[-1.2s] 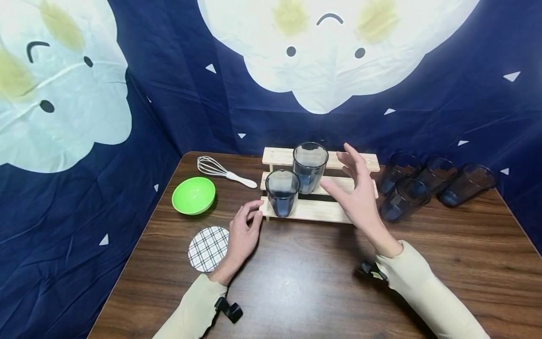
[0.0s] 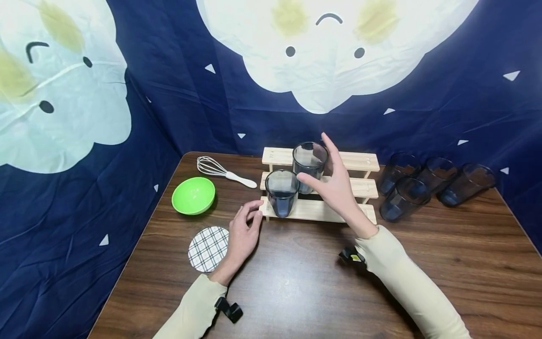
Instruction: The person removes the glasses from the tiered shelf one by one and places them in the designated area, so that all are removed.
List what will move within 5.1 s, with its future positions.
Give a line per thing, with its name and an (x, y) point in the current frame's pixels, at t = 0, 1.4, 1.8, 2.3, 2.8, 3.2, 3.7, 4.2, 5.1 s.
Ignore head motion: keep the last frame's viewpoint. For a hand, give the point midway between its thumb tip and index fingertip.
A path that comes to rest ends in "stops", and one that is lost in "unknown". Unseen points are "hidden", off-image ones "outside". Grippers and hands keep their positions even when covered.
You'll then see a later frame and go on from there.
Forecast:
smoky blue drinking glass: (309, 167) (314, 173) (317, 175) (327, 178) (342, 180) (350, 184) (361, 192) (376, 198) (403, 218)
right hand: (306, 153) (306, 162) (309, 166) (321, 169) (337, 171) (347, 177) (359, 185) (373, 193) (403, 215)

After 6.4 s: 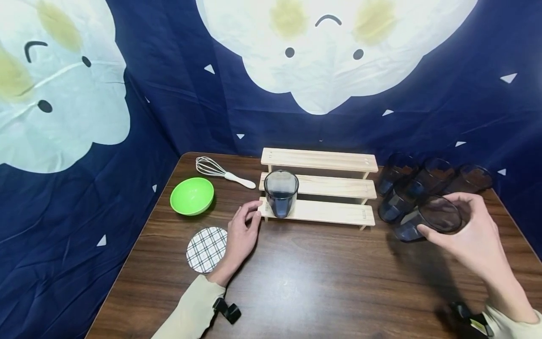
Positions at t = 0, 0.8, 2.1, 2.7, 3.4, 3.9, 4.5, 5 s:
smoky blue drinking glass: (429, 219) (445, 221) (442, 211) stops
right hand: (428, 212) (447, 212) (444, 203) (442, 202) (444, 202) (449, 197) (456, 193) (439, 195)

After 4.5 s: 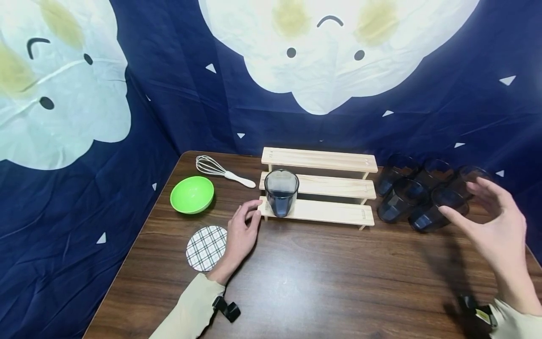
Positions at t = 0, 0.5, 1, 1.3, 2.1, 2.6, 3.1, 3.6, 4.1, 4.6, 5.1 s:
right hand: (455, 194) (438, 195) (401, 198) (388, 192) (340, 185) (318, 184) (303, 181) (286, 180) (275, 183) stops

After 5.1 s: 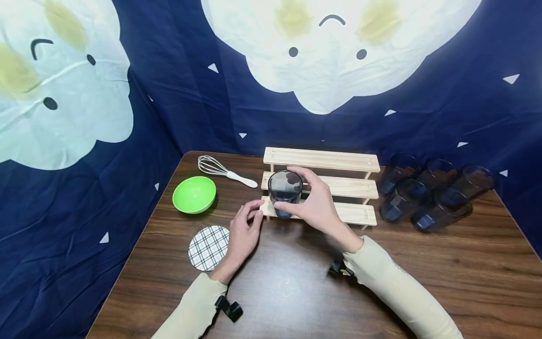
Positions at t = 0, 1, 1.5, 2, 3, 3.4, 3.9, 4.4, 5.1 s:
smoky blue drinking glass: (285, 193) (301, 194) (318, 191) (340, 192) (375, 206) (387, 215) (404, 219) (421, 229) (447, 238)
right hand: (274, 186) (291, 187) (309, 183) (332, 184) (370, 200) (382, 209) (400, 216) (419, 222) (445, 231)

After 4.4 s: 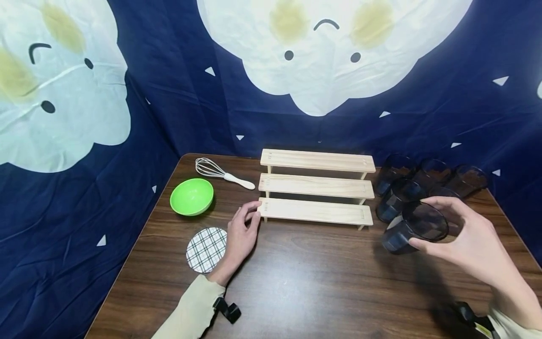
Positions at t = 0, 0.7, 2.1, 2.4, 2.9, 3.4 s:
smoky blue drinking glass: (416, 228) (442, 236) (478, 237) (483, 232) (479, 221) (476, 217)
right hand: (413, 222) (439, 230) (488, 228) (489, 222) (488, 212) (482, 209)

